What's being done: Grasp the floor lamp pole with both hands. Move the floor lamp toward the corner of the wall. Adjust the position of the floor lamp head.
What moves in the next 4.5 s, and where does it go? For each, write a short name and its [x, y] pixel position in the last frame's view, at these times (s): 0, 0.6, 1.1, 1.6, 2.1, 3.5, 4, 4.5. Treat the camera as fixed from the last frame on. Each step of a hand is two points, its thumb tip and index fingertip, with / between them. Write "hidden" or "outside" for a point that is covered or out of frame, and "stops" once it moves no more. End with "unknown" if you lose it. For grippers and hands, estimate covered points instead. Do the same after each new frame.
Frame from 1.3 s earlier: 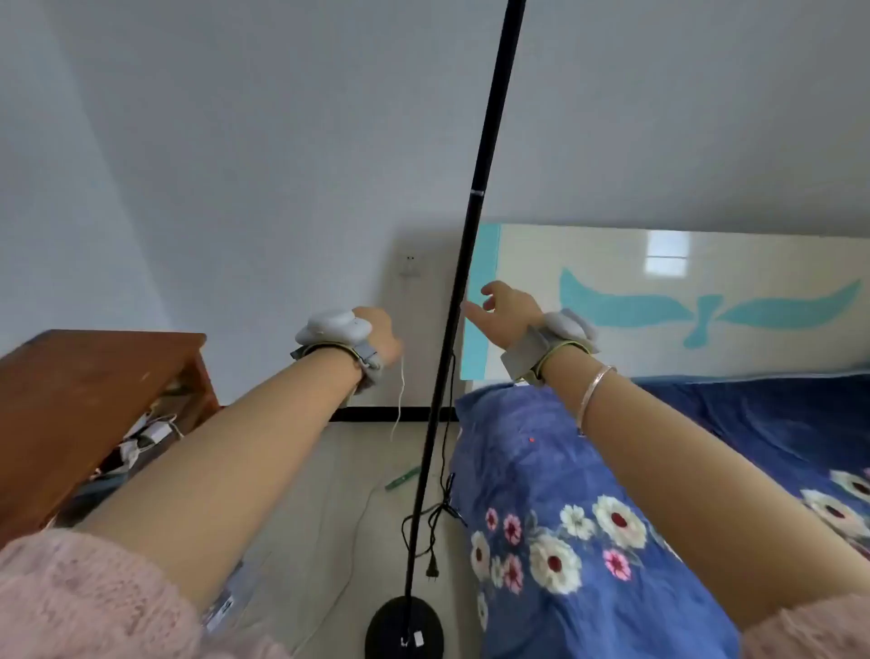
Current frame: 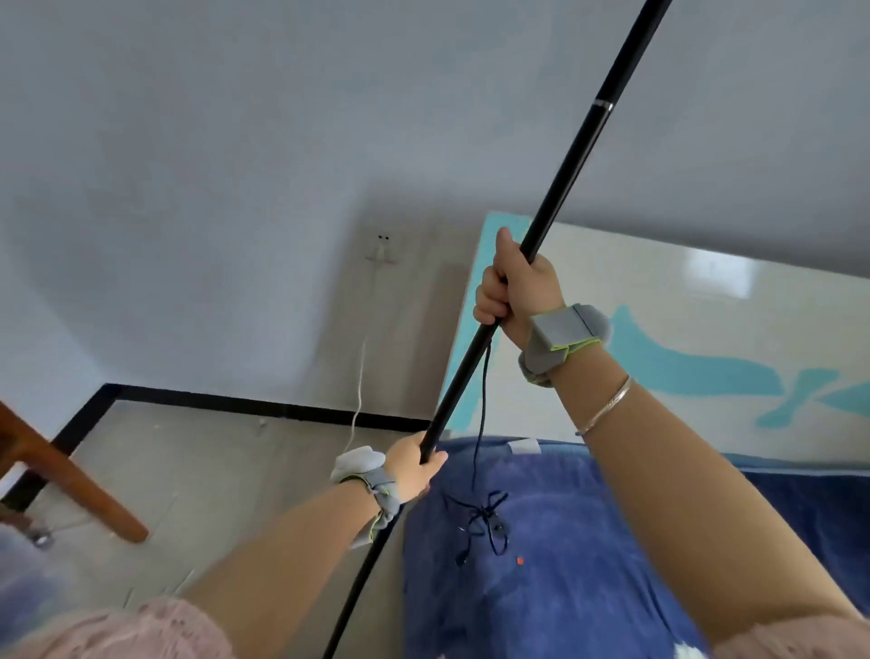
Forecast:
black floor lamp with white shade: [483, 337] [207, 143] [49, 68] outside outside outside outside outside
left hand: [441, 452]/[430, 459] [222, 262]/[198, 261] [88, 182]/[70, 171] outside outside outside outside outside
right hand: [495, 227]/[516, 273] [157, 5]/[185, 44] outside outside outside outside unknown

